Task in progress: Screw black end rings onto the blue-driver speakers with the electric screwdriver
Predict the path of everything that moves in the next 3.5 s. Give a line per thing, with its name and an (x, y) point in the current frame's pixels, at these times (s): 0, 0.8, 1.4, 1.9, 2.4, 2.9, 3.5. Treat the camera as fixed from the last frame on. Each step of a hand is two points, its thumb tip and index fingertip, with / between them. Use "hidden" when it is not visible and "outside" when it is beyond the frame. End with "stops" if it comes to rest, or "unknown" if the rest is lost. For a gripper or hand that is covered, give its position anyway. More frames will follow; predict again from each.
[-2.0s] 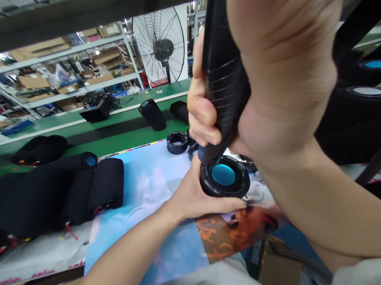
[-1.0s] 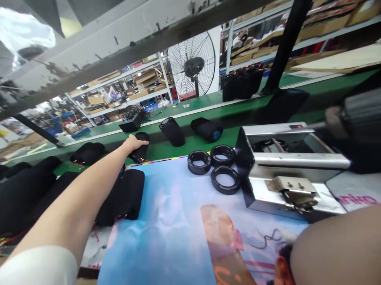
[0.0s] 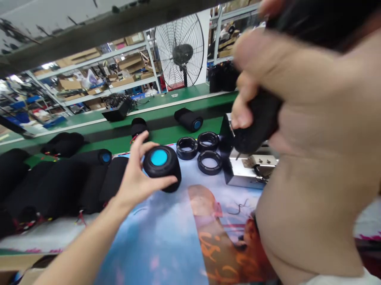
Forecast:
black corded electric screwdriver: (283, 75) (188, 137) (221, 180) (222, 184) (235, 182) (229, 183) (219, 175)
black speaker with blue driver: (162, 166) (162, 181) (178, 191) (194, 196) (199, 194) stops
black plastic end ring: (187, 146) (180, 151) (195, 163) (192, 192) (197, 191) (197, 193) (193, 192)
left hand: (177, 177)/(147, 133) (178, 205)/(162, 159) (182, 221)/(163, 167) (215, 241)/(187, 174) (221, 236)/(187, 169) (221, 233)/(185, 168) (219, 238)/(193, 164)
right hand: (225, 39)/(246, 35) (180, 152)/(187, 141) (187, 171)/(206, 156) (195, 206)/(204, 168) (204, 213)/(209, 167) (204, 213)/(209, 173) (206, 207)/(207, 175)

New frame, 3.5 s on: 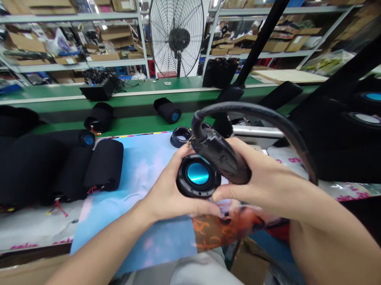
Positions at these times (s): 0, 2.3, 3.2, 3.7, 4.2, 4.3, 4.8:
black corded electric screwdriver: (223, 158) hidden (361, 79) (318, 87) hidden hidden outside
black speaker with blue driver: (198, 177) (222, 167) (222, 163) (215, 164) (222, 163) stops
black plastic end ring: (198, 174) (224, 164) (223, 161) (215, 162) (223, 161) stops
left hand: (226, 212)/(198, 148) (245, 191)/(222, 146) (245, 185)/(220, 145) (245, 185)/(222, 151) (247, 185)/(221, 145) stops

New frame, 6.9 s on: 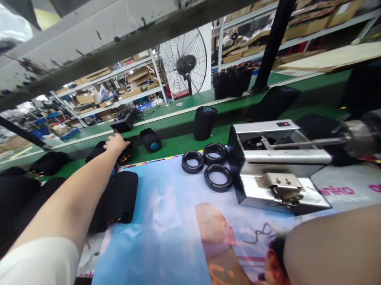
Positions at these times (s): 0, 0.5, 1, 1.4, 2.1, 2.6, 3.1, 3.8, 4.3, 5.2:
black corded electric screwdriver: hidden hidden (303, 90) (215, 187) (238, 190) (212, 162) (223, 230) (207, 175) (187, 156) (197, 202)
black speaker with blue driver: (151, 140) (153, 138) (145, 223) (153, 227) (166, 229) (162, 223) (167, 224) (171, 244) (148, 227) (166, 221)
black plastic end ring: (193, 162) (193, 162) (193, 162) (193, 162) (193, 162) (193, 162) (193, 162) (193, 162) (189, 165) (180, 208)
left hand: (136, 139)/(130, 130) (150, 145)/(149, 126) (152, 228)/(165, 173) (161, 242)/(172, 179) (194, 265)/(164, 182) (185, 250)/(168, 195) (195, 248)/(163, 196) (170, 277)/(170, 204) (185, 243)/(151, 193) (198, 246)/(161, 190)

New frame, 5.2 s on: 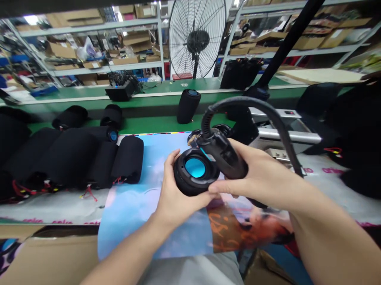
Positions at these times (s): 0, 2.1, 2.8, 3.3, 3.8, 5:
black corded electric screwdriver: (226, 157) outside hidden hidden (379, 54) hidden
black speaker with blue driver: (195, 171) (236, 170) (252, 173) (251, 175) (252, 176) (252, 170)
black plastic end ring: (196, 168) (236, 167) (251, 171) (251, 174) (251, 175) (252, 168)
left hand: (218, 192)/(179, 152) (258, 185)/(225, 145) (276, 193)/(246, 152) (280, 201)/(244, 151) (281, 201)/(246, 154) (287, 196)/(242, 149)

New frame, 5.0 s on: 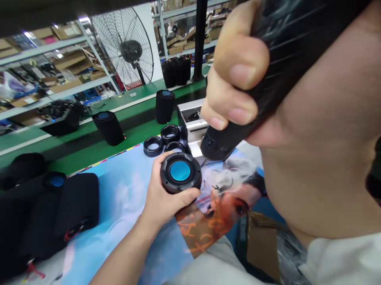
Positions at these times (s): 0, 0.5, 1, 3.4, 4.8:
black corded electric screwdriver: hidden (208, 86) (265, 60) hidden hidden
black speaker with blue driver: (180, 173) (180, 173) (181, 174) (53, 148) hidden
black speaker with blue driver: (108, 127) (108, 127) (108, 127) (108, 127) (131, 189)
black plastic end ring: (180, 171) (180, 171) (181, 173) (48, 131) hidden
left hand: (204, 189)/(173, 154) (204, 190)/(173, 155) (203, 187)/(174, 155) (53, 118)/(47, 122) (151, 208)/(132, 161)

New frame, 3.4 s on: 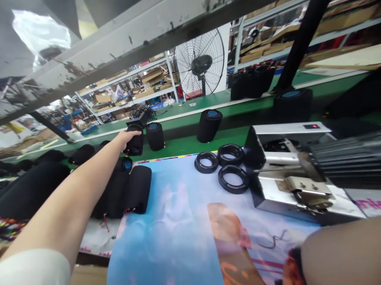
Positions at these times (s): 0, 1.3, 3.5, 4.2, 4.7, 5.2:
black corded electric screwdriver: hidden hidden hidden (215, 206) (187, 201) (209, 197)
black speaker with blue driver: (155, 136) (194, 200) (187, 206) (190, 206) (193, 217) (186, 207)
black plastic end ring: (206, 162) (206, 162) hidden (192, 202) (186, 204) (181, 206)
left hand: (141, 119)/(136, 121) (201, 231)/(189, 171) (198, 238)/(181, 184) (210, 240)/(177, 186) (219, 233)/(195, 190) (201, 239)/(176, 180)

